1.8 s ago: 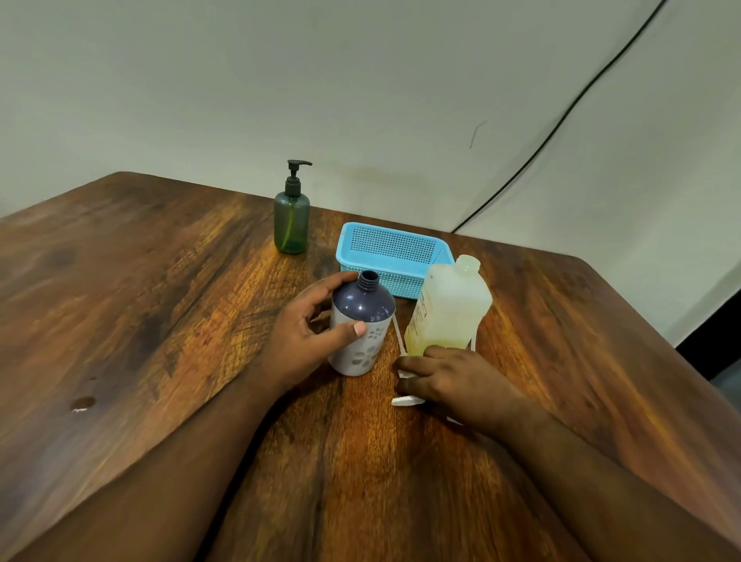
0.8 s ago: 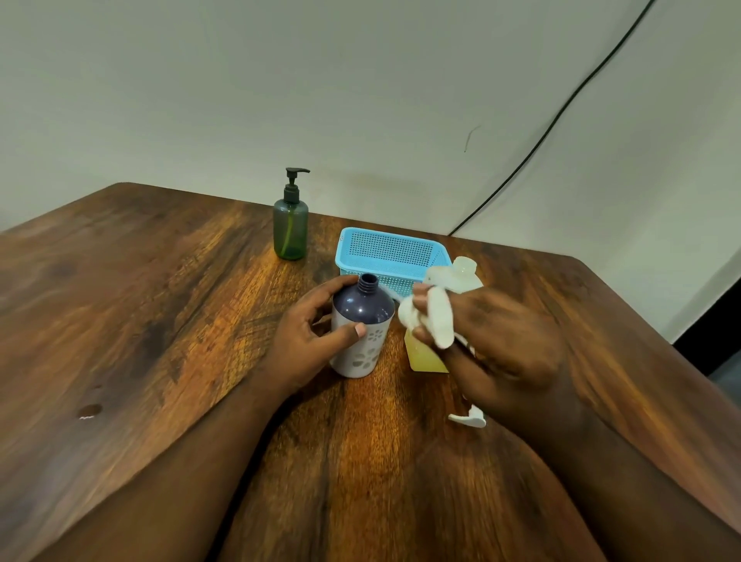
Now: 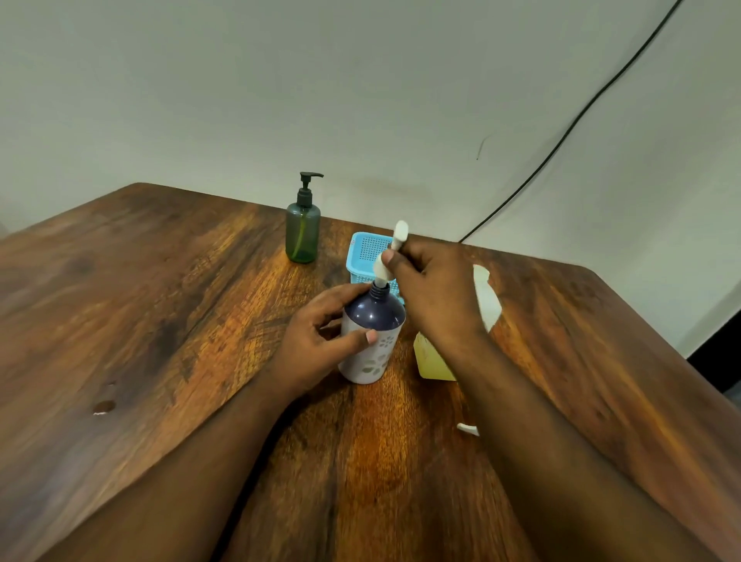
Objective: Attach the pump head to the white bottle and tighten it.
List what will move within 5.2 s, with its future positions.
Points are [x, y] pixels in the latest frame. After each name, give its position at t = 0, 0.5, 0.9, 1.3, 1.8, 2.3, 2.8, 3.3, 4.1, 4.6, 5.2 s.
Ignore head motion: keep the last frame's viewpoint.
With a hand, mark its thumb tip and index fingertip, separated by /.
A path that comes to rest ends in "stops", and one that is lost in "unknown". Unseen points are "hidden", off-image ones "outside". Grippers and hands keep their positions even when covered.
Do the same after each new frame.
white bottle with dark blue top: [372, 333] [369, 333] [368, 334] [366, 334] [367, 333] [370, 335] [369, 333] [369, 335] [393, 220] [443, 230] [438, 256]
white pump head: [386, 265] [382, 278] [380, 285] [380, 286] [379, 285] [382, 287] [381, 282] [381, 284] [412, 148] [458, 184] [449, 226]
left hand: [374, 332]/[374, 282] [373, 333]/[368, 279] [372, 335]/[366, 280] [372, 335]/[365, 280] [375, 341]/[366, 276] [375, 343]/[368, 278] [372, 342]/[368, 283] [376, 350]/[377, 301] [367, 376]/[368, 320] [372, 361]/[362, 312] [375, 360]/[363, 314]
right hand: [389, 246]/[383, 254] [372, 275]/[383, 260] [364, 298]/[394, 261] [371, 296]/[387, 267] [370, 293]/[384, 274] [365, 301]/[397, 255] [379, 284]/[384, 259] [365, 285]/[381, 267] [391, 170]/[414, 151] [445, 198]/[455, 186] [447, 223]/[479, 182]

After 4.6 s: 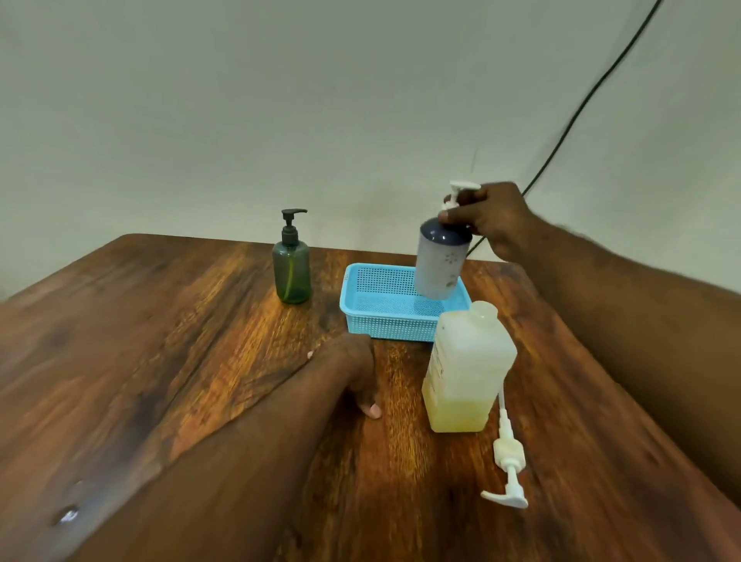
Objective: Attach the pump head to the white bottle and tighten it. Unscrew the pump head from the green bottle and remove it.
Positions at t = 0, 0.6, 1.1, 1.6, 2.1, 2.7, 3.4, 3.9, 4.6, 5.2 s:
white bottle with dark blue top: [441, 257] [440, 284] stops
white pump head: [452, 206] [448, 250] stops
green bottle: [292, 271] [292, 271] [292, 271] [290, 270] [284, 282] [358, 401] [366, 399] stops
dark green pump head: [289, 233] [289, 233] [289, 233] [286, 226] [292, 232] [366, 344] [368, 350] [368, 346] [368, 349] [379, 330]
left hand: [376, 413]/[363, 354] [380, 413]/[364, 356] [271, 374]/[260, 321] unknown
right hand: [439, 223]/[448, 208] [444, 249]/[475, 199] [339, 222]/[338, 194] [260, 237]/[282, 231] [268, 238]/[288, 223] [348, 356]/[365, 323] [385, 361]/[393, 314] [383, 357]/[384, 319] [382, 360]/[379, 325] [381, 347]/[395, 306]

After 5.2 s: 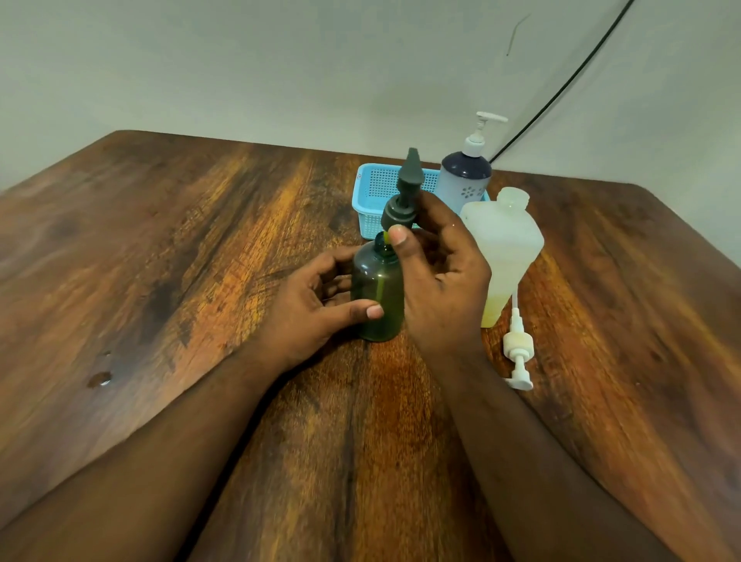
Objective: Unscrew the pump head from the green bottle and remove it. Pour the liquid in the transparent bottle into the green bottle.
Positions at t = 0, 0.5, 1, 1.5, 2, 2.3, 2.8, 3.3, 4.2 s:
white pump head: [518, 345] [518, 345] [518, 345] [518, 345] [518, 345] [488, 354] [487, 358] [507, 347] [507, 347]
dark green pump head: [399, 212] [453, 125] [468, 282] [415, 364] [417, 352] stops
transparent rectangular bottle: [500, 251] [500, 251] [500, 251] [500, 251] [500, 251] [486, 261] [485, 258] [467, 236] [464, 220]
left hand: [373, 310]/[365, 257] [376, 316]/[369, 255] [378, 318]/[366, 251] [377, 320]/[367, 251] [382, 314]/[371, 246] [387, 317]/[375, 244] [385, 307]/[360, 224] [389, 308]/[370, 225] [384, 306]/[366, 220]
right hand: [401, 229]/[418, 184] [454, 143]/[490, 83] [482, 304]/[483, 255] [434, 376]/[408, 359] [502, 296]/[542, 258] [450, 285]/[528, 231] [451, 279]/[519, 225] [460, 277]/[493, 197] [460, 273]/[464, 181]

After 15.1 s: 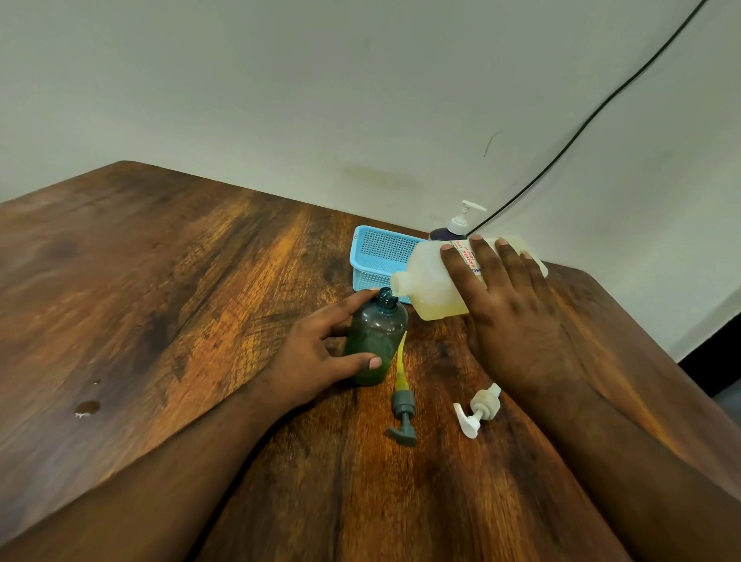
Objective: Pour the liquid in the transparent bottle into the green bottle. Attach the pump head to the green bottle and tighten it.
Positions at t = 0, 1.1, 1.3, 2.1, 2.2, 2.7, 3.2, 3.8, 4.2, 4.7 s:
dark green pump head: [403, 402] [403, 402] [403, 402] [409, 406] [416, 381] [443, 376] [423, 263] [393, 287] stops
transparent rectangular bottle: [459, 278] [447, 315] stops
right hand: [462, 326]/[456, 247] [416, 340]/[472, 286] [417, 337]/[482, 293] [411, 415]/[387, 397] [418, 396]/[395, 371] [434, 379]/[418, 339] [411, 274]/[417, 221] [376, 289]/[393, 270] [366, 297]/[404, 258] [367, 297]/[397, 278]

